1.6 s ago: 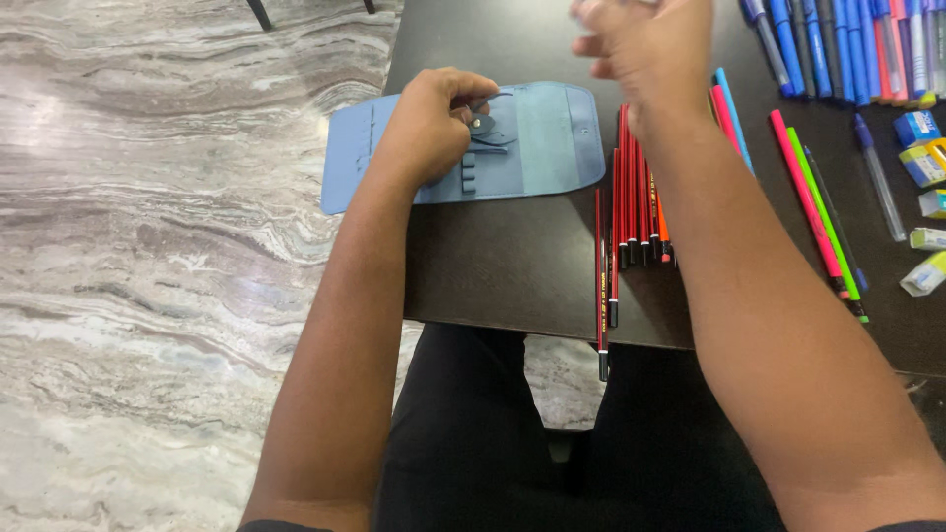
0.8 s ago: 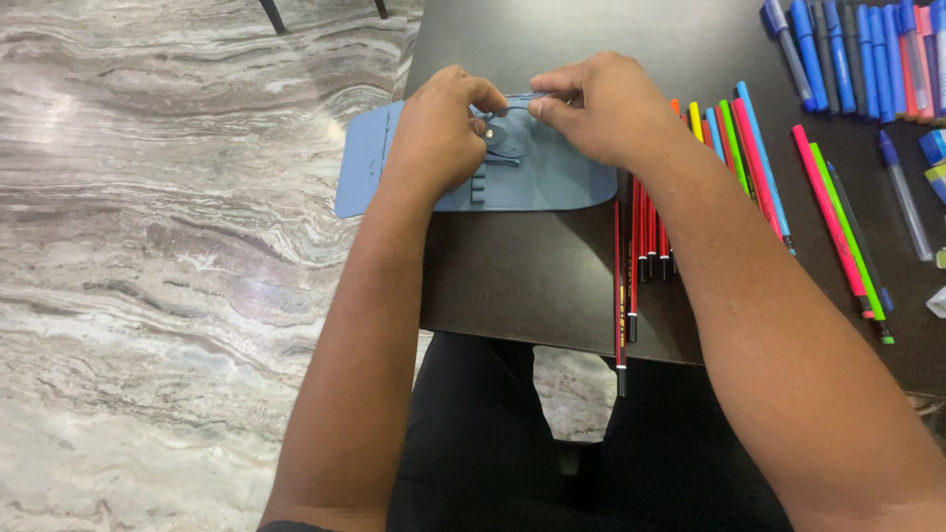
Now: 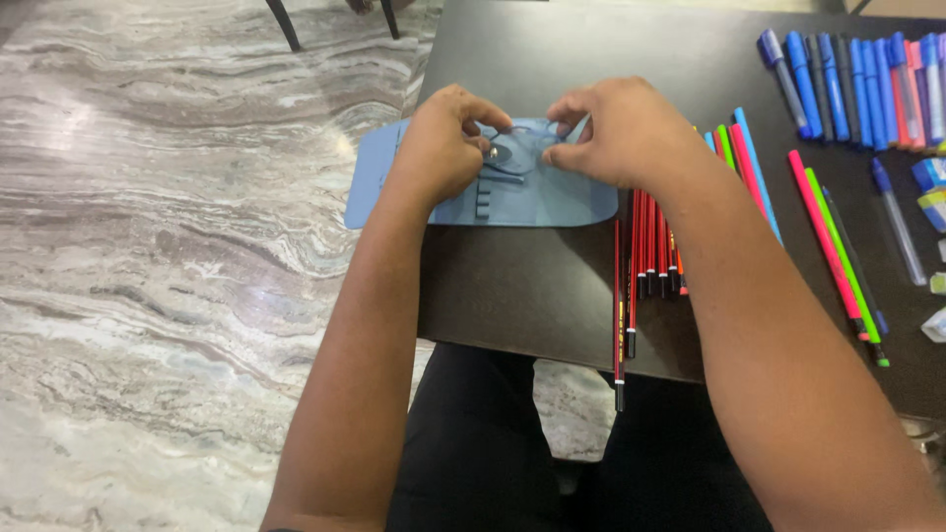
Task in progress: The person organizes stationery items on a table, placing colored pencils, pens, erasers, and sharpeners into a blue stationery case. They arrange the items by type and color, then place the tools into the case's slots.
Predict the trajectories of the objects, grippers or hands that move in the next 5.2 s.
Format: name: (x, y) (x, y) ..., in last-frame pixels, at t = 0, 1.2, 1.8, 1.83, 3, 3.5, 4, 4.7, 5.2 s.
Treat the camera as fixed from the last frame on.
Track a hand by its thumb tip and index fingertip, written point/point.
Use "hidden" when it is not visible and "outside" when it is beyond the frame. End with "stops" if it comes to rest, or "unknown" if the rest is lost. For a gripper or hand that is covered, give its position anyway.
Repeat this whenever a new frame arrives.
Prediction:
blue fold-out tool case: (482, 173) (482, 173) (482, 173) (482, 173) (482, 173) (482, 173) (482, 173) (486, 151) (484, 150)
small blue scissors: (538, 130) (528, 140) (525, 138) (526, 138) (509, 134) (504, 138) (490, 126) (490, 126) hidden
left hand: (486, 149)/(506, 129) (468, 140)/(484, 117) (466, 138)/(479, 104) (465, 137)/(479, 104) (472, 139)/(482, 112) (468, 139)/(480, 114) (479, 128)/(476, 114) (481, 126)/(471, 121) (491, 137)/(493, 112)
right hand: (550, 162)/(555, 117) (549, 161)/(554, 126) (548, 159)/(542, 123) (549, 157)/(542, 122) (535, 147)/(523, 102) (516, 171)/(513, 108) (514, 234)/(496, 128) (572, 145)/(553, 107) (618, 31)/(636, 7)

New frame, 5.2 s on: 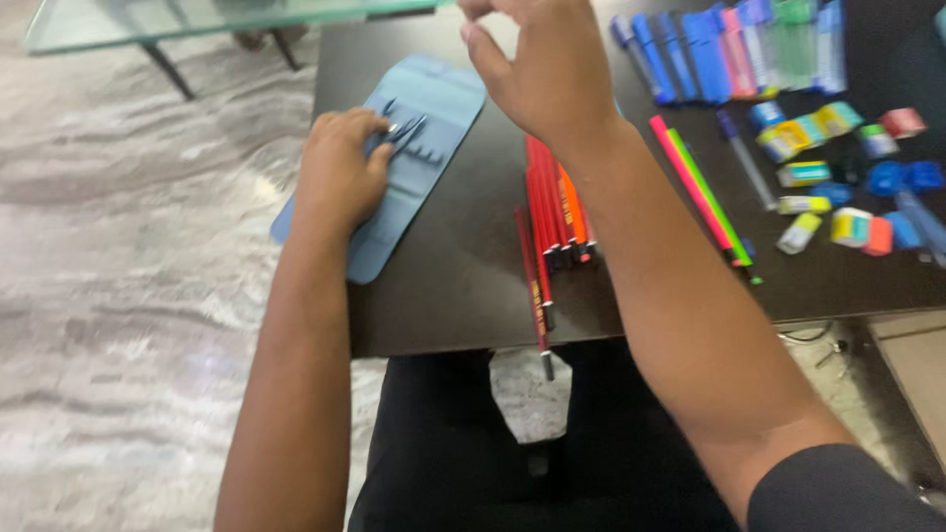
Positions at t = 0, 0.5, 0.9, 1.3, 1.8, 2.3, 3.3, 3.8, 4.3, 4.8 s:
blue fold-out tool case: (384, 166) (412, 184) stops
blue-handled metal nail file: hidden outside outside outside outside outside hidden hidden (435, 72) (440, 131)
left hand: (388, 152)/(385, 128) (412, 121)/(407, 114) (476, 136)/(467, 132) (492, 162)/(472, 166) (496, 160)/(474, 162) (490, 151)/(469, 158) (474, 142)/(457, 158) (433, 144)/(424, 141) (408, 145)/(401, 146) (386, 147)/(383, 137)
right hand: (465, 39)/(475, 15) outside outside outside outside outside unknown

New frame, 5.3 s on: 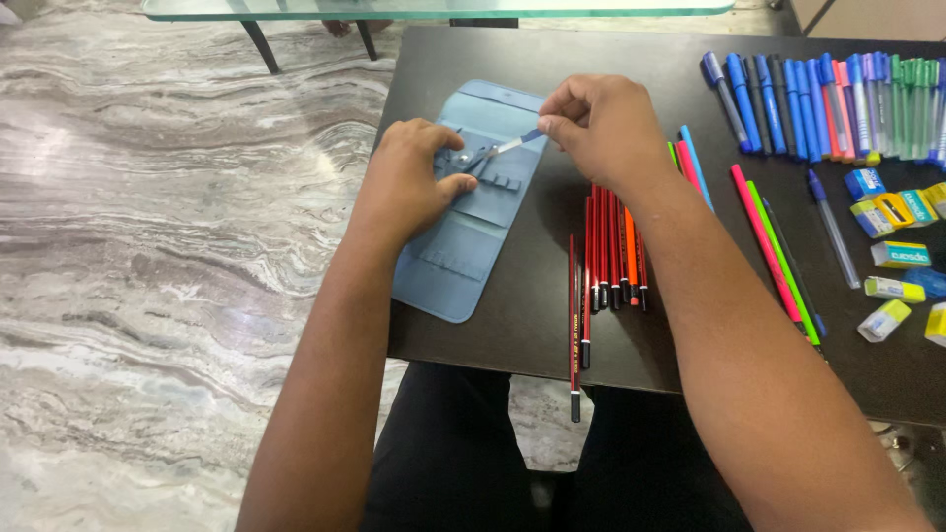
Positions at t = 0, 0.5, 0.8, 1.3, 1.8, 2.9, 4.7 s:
blue fold-out tool case: (467, 198) (466, 199) (446, 205) stops
blue-handled metal nail file: (516, 142) (503, 146) (488, 211) (480, 239) (469, 260) hidden (493, 263)
left hand: (473, 187)/(457, 148) (478, 185)/(460, 142) (436, 176)/(416, 151) (454, 281)/(420, 244) (436, 272)/(418, 249) (452, 274)/(406, 242) (489, 255)/(452, 216)
right hand: (544, 123)/(547, 117) (536, 113)/(535, 104) (507, 176)/(508, 170) (492, 208)/(495, 192) (485, 223)/(482, 204) (705, 288)/(716, 291) outside

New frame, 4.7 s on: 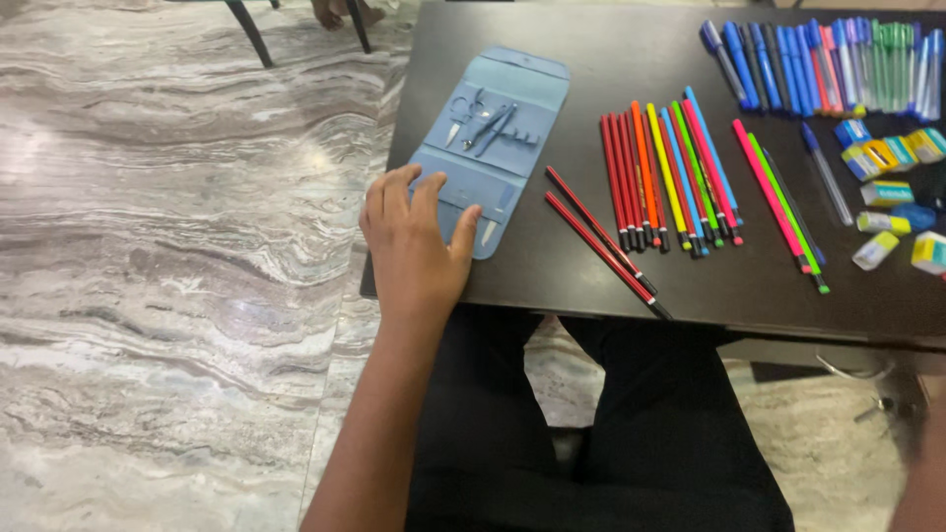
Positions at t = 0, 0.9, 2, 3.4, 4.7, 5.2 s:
slim blue manicure tool: hidden (488, 183) (479, 205) (458, 213) stops
left hand: (476, 212)/(438, 175) (446, 218)/(410, 191) (463, 220)/(427, 200) (456, 214)/(419, 208) (459, 241)/(419, 211) (452, 255)/(414, 221)
right hand: (911, 275)/(944, 254) (500, 147)/(501, 140) (493, 175)/(491, 162) (855, 225)/(856, 228) (902, 308)/outside outside

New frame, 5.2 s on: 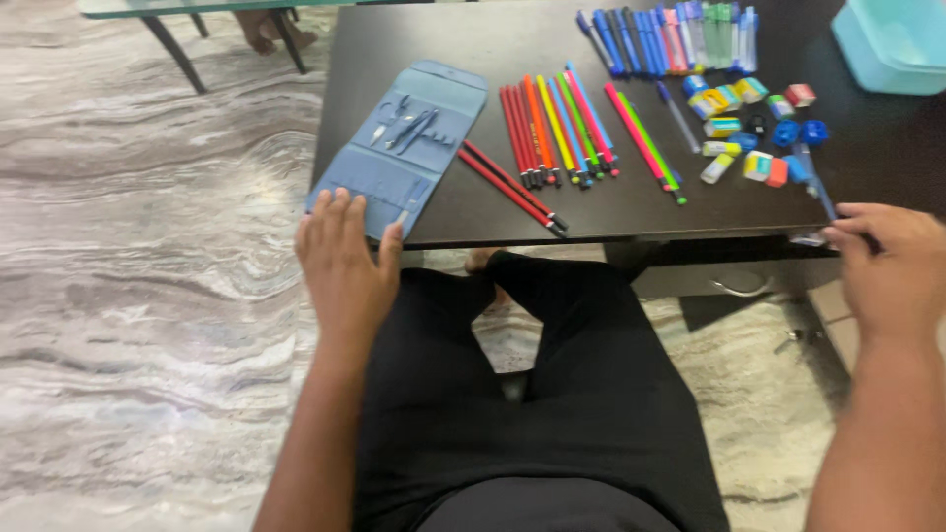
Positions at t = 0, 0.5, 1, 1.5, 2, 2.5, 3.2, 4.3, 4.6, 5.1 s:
thin blue manicure pick: (822, 197) (627, 186) (403, 173) (412, 179) stops
left hand: (395, 226)/(358, 198) (381, 243)/(349, 211) (422, 257)/(389, 225) (413, 262)/(388, 224) (410, 262)/(390, 224) (396, 263)/(393, 226) (400, 268)/(396, 232) (409, 277)/(396, 230) stops
right hand: (838, 241)/(845, 238) (573, 155)/(587, 152) (414, 143)/(424, 140) (423, 148)/(431, 140) (416, 162)/(430, 147) (417, 165)/(431, 154) (410, 178)/(426, 164) (412, 172)/(431, 154) (405, 187)/(429, 160) (425, 163)/(440, 158)

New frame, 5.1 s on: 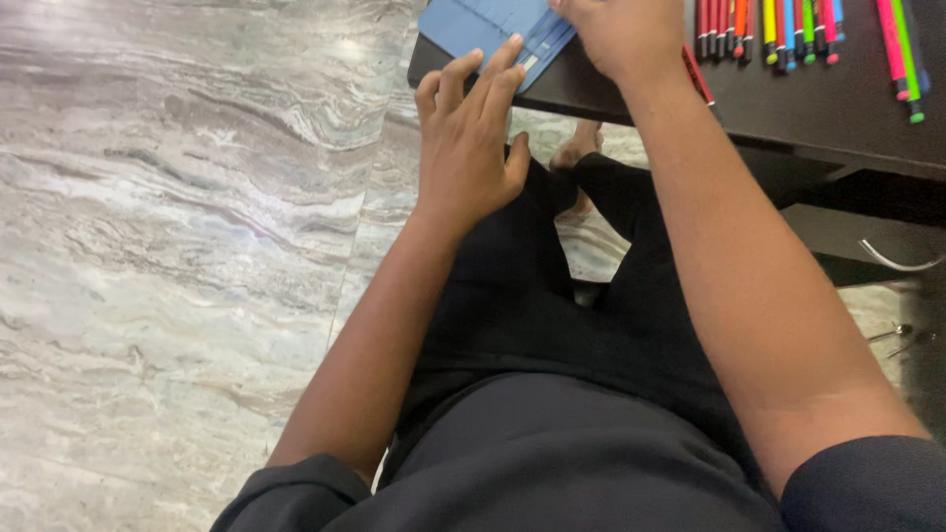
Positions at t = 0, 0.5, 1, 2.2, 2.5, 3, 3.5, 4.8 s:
thin blue manicure pick: (538, 30) (540, 25) (541, 25) (543, 17) (543, 23) (506, 35) hidden (508, 53)
left hand: (515, 139)/(518, 73) (520, 139)/(519, 70) (519, 143)/(520, 68) (520, 147)/(519, 65) (520, 149)/(518, 69) (527, 118)/(499, 45) (486, 76)/(492, 55) (471, 93)/(477, 66)
right hand: outside outside (547, 6)/outside outside outside (513, 21)/(524, 13) (497, 75)/(483, 17) (552, 7)/(551, 3)

